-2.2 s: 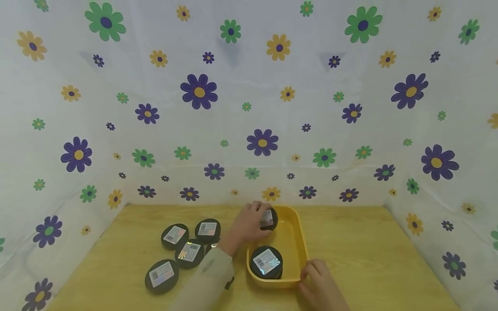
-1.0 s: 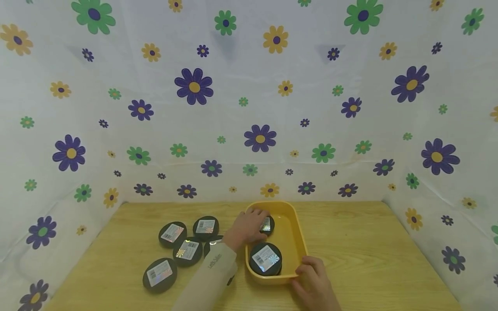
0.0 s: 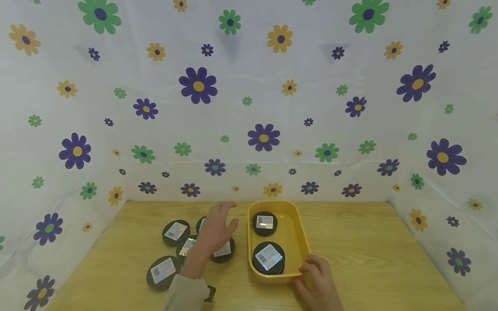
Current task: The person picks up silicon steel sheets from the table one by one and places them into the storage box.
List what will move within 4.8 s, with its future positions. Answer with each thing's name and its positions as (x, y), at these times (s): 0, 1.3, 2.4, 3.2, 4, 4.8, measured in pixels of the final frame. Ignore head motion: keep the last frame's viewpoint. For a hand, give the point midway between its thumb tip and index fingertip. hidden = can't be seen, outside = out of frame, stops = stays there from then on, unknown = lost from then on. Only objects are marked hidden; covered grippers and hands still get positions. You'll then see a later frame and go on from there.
left hand: (230, 208) (179, 226) (171, 237) (171, 253) (173, 260) (173, 259)

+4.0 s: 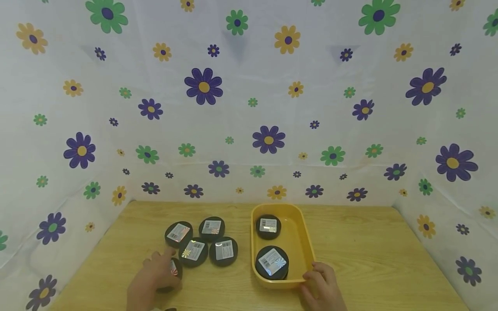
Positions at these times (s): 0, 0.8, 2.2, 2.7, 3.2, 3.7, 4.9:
black round sheet with label: (167, 275) (166, 274) (168, 264) (177, 251) (187, 246) (199, 244) (230, 236)
left hand: (175, 261) (176, 261) (176, 252) (184, 242) (193, 238) (205, 236) (235, 230)

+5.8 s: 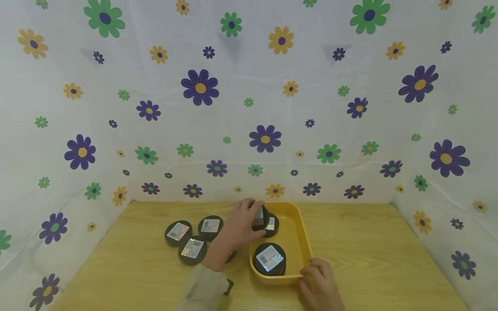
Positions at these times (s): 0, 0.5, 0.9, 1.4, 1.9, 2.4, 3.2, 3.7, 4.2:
black round sheet with label: (256, 217) (264, 217) stops
left hand: (256, 213) (263, 212) (264, 215) (265, 215) (267, 215) (266, 215) (259, 210) (215, 216) (195, 232)

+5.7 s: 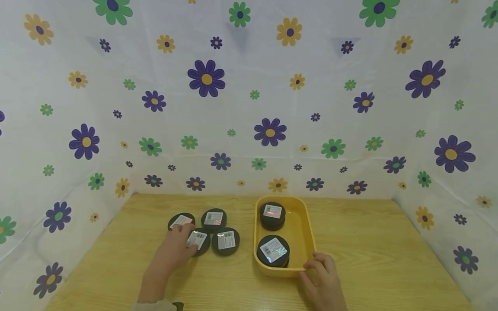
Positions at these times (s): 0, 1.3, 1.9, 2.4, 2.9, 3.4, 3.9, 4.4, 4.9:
black round sheet with label: (196, 242) (196, 242) (197, 241) (197, 243) (196, 243) (194, 241) (195, 238) (197, 234) (203, 231)
left hand: (191, 232) (194, 231) (196, 232) (197, 233) (194, 230) (193, 227) (194, 228) (197, 225) (201, 223)

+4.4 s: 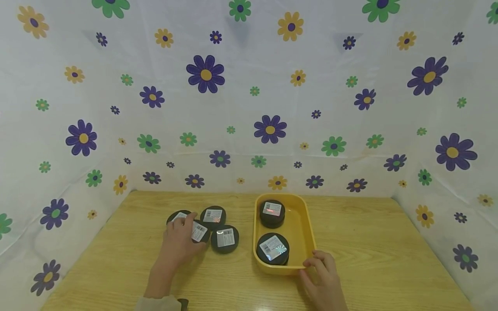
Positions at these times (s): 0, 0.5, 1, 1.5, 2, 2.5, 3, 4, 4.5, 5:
black round sheet with label: (196, 232) (202, 229) (211, 224) (233, 208) (259, 201) (269, 203) stops
left hand: (196, 223) (200, 221) (209, 218) (230, 204) (253, 198) (262, 200) (265, 201) (264, 200) (230, 201) (214, 214)

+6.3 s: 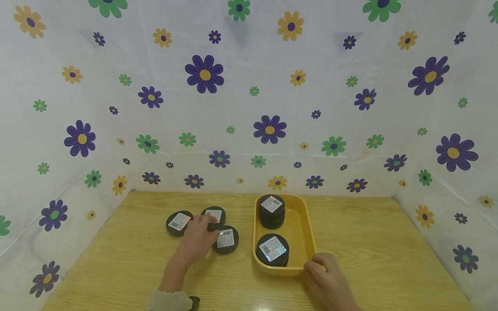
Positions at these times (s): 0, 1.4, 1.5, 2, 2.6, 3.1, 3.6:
left hand: (212, 222) (217, 226) (217, 227) (219, 227) (223, 230) stops

